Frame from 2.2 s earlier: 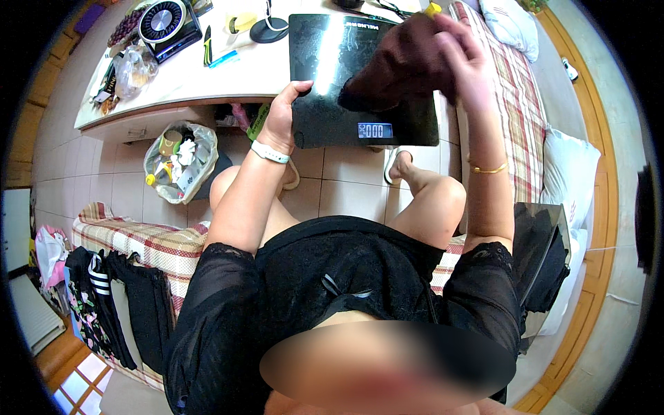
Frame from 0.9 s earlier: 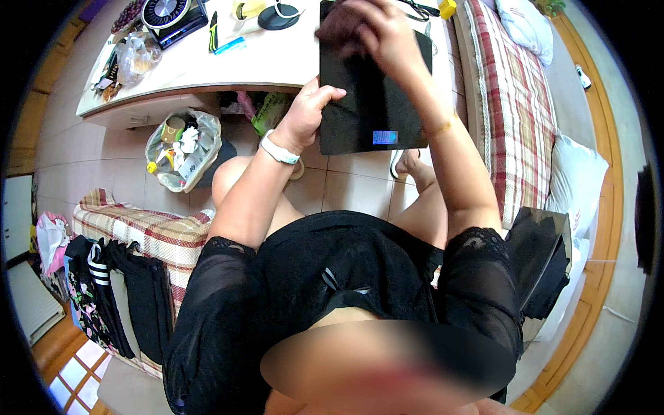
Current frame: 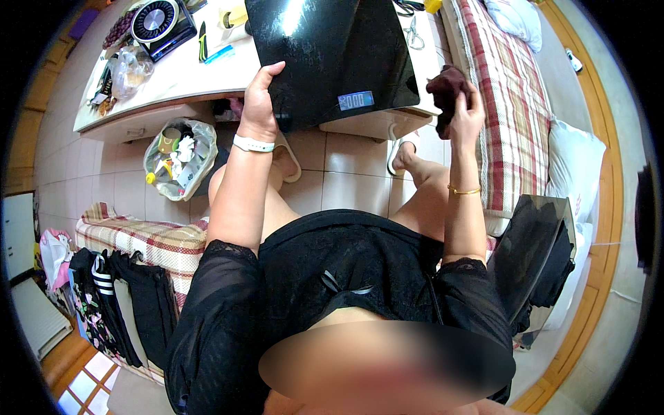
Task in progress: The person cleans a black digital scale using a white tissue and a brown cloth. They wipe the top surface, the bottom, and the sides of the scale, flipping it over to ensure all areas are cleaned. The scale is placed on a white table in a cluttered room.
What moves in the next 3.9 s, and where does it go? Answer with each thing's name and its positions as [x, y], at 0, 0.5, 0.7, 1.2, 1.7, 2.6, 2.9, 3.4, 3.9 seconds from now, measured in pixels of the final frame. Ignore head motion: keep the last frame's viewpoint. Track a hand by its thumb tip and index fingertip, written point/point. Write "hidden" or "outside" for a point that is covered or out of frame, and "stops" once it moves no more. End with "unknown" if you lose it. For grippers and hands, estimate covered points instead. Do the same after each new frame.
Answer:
black digital scale: [332, 54] [337, 58] [333, 59] [338, 48] [325, 50] [306, 43] [265, 48] [202, 50] [205, 44]
brown cloth: [446, 95] [380, 51] [321, 93] [405, 74] [365, 125] [328, 145] [397, 114] [402, 91] [287, 78]
left hand: [277, 66]/[295, 57] [284, 65]/[303, 58] [283, 66]/[301, 59] [286, 59]/[302, 55] [284, 60]/[295, 55] [262, 53]/[275, 42] [223, 52]/[247, 35] [169, 76]/[179, 56] [163, 84]/[173, 67]
right hand: [457, 91]/[461, 79] [391, 56]/[392, 35] [334, 113]/[332, 87] [412, 80]/[415, 56] [375, 136]/[374, 108] [351, 124]/[323, 116] [433, 104]/[403, 86] [391, 87]/[417, 71] [310, 85]/[299, 62]

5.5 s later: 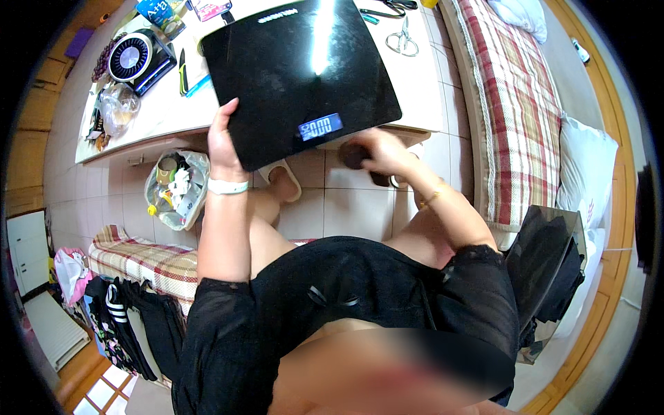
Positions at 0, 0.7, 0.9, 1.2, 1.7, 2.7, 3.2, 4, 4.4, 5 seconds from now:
black digital scale: [298, 75] [330, 78] [330, 79] [318, 83] [321, 70] stops
brown cloth: [361, 159] [393, 158] [380, 155] [375, 125] [389, 57] [374, 91] [217, 147] [164, 181] [133, 195] [140, 205]
left hand: [231, 102]/[253, 87] [293, 82]/[308, 81] [295, 86]/[309, 83] [304, 106]/[308, 99] [366, 106]/[381, 107] [373, 101]/[350, 94] [198, 211]/[194, 200] [142, 206]/[141, 196] [136, 211]/[132, 208] [152, 191]/[140, 176]
right hand: [366, 161]/[354, 144] [403, 164]/[391, 137] [389, 158]/[375, 132] [392, 120]/[382, 110] [399, 35]/[390, 40] [382, 87]/[383, 70] [229, 145]/[219, 131] [175, 125]/[172, 131] [98, 137]/[103, 143] [51, 181]/[50, 187]

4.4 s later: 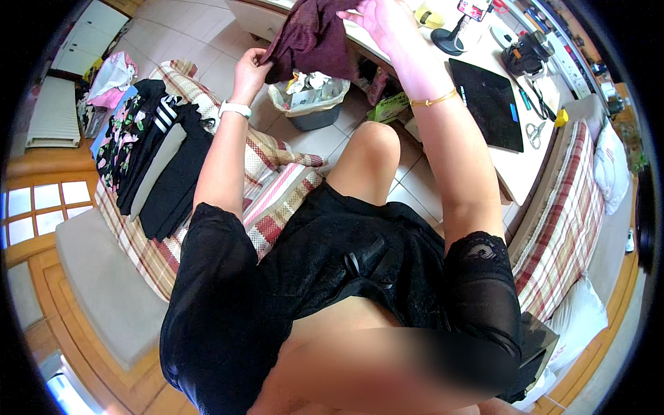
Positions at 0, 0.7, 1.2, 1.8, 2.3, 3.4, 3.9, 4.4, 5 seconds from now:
brown cloth: [311, 41] [340, 50] [351, 57] [442, 74] [312, 55] [429, 130] [493, 203] [435, 152] [431, 156]
left hand: [277, 57]/[274, 52] [337, 55]/[329, 37] [337, 37]/[349, 33] [345, 106]/[346, 99] [321, 118]/[325, 114] [384, 96]/[390, 93] [409, 106]/[416, 104] [416, 110]/[421, 111] [390, 112]/[396, 113]
right hand: outside outside [390, 66]/[381, 56] [430, 82]/[440, 70] [322, 65]/[320, 48] [448, 129]/[445, 128] [500, 206]/[500, 213] [447, 156]/[446, 158] [444, 154]/[443, 156]

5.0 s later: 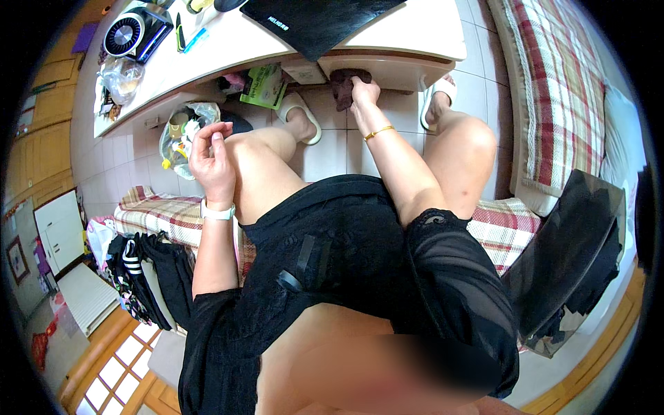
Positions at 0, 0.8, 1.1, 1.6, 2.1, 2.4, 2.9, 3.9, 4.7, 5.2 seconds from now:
brown cloth: [347, 85] [353, 89] [352, 86] [356, 89] [350, 89] [377, 104] [354, 91] stops
left hand: [219, 129]/[225, 123] [216, 129]/[221, 123] [214, 127]/[219, 121] [213, 127]/[216, 120] [210, 135]/[213, 126] [205, 136]/[209, 128] [209, 128]/[211, 120] [203, 128]/[206, 120] stops
right hand: [354, 73]/[359, 74] [359, 81]/[366, 83] [359, 75]/[364, 77] [362, 83]/[369, 87] [361, 80]/[365, 80] [373, 97]/[382, 100] [359, 69]/[367, 73] stops

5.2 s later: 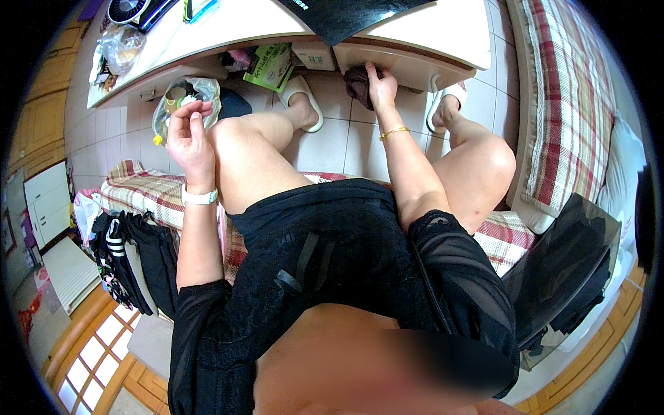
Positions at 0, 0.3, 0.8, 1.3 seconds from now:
brown cloth: [359, 85] [359, 86] [361, 59] [454, 75]
right hand: [369, 63]/[376, 69] [383, 68]/[372, 72] [362, 72]/[357, 56] [463, 78]/[461, 69]

